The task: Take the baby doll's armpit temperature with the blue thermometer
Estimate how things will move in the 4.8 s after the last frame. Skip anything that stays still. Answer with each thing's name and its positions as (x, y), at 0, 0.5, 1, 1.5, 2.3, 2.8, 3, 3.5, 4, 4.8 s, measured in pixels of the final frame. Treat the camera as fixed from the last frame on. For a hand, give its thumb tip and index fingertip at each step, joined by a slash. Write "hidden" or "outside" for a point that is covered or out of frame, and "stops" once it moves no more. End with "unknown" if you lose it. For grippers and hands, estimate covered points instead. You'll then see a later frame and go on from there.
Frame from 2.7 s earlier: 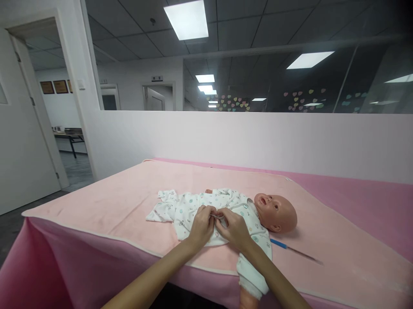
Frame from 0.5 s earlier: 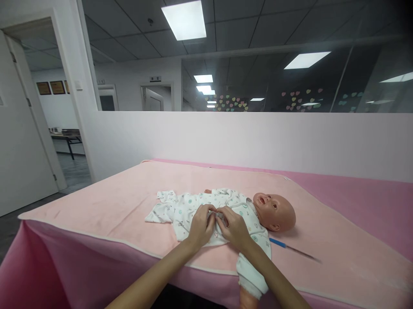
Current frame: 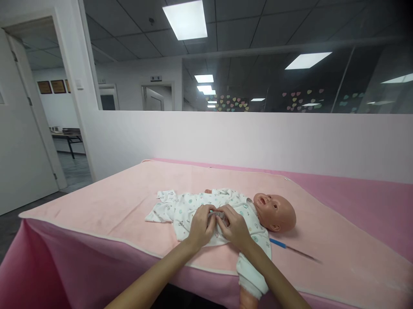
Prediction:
right hand: (220, 217)/(216, 214) (220, 217)/(215, 214) (220, 217)/(215, 215) (221, 215)/(215, 215) (222, 215)/(215, 214) (226, 210)/(221, 208) (226, 210)/(221, 208) (227, 210)/(222, 207) (228, 209)/(223, 206) (303, 267)/(300, 261)

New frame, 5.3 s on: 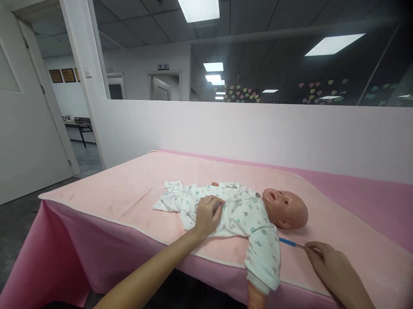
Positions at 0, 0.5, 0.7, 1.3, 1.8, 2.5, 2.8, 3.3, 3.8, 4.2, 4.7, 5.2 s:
thermometer with blue cap: (306, 248) (318, 259) (316, 254) (304, 240) (293, 212) (309, 155) (291, 230) (302, 247) (291, 241) stops
left hand: (220, 205)/(226, 205) (220, 204)/(225, 205) (220, 205)/(225, 205) (220, 205)/(225, 206) (221, 205)/(226, 207) (219, 204)/(225, 204) (209, 197)/(216, 193) (253, 201)/(257, 198) (258, 207)/(262, 202) (255, 203)/(255, 199) stops
right hand: (308, 248)/(306, 248) (317, 257)/(318, 265) (317, 251)/(319, 252) (292, 236)/(298, 246) (278, 201)/(272, 211) (261, 160)/(247, 183) (268, 220)/(274, 237) (305, 248)/(299, 250) (286, 233)/(283, 226) (257, 192)/(250, 191) (255, 196)/(247, 194) (257, 199)/(249, 200)

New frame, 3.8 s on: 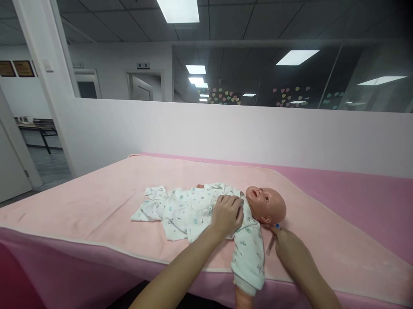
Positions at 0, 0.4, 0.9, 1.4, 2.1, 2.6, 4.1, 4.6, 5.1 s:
left hand: (242, 209)/(245, 203) (239, 204)/(239, 200) (236, 204)/(239, 204) (236, 205)/(239, 203) (223, 203)/(224, 204) stops
right hand: (269, 231)/(265, 225) (240, 193)/(234, 193) (238, 197)/(231, 196) (240, 200)/(233, 203) (237, 202)/(233, 204) (229, 205)/(227, 205) stops

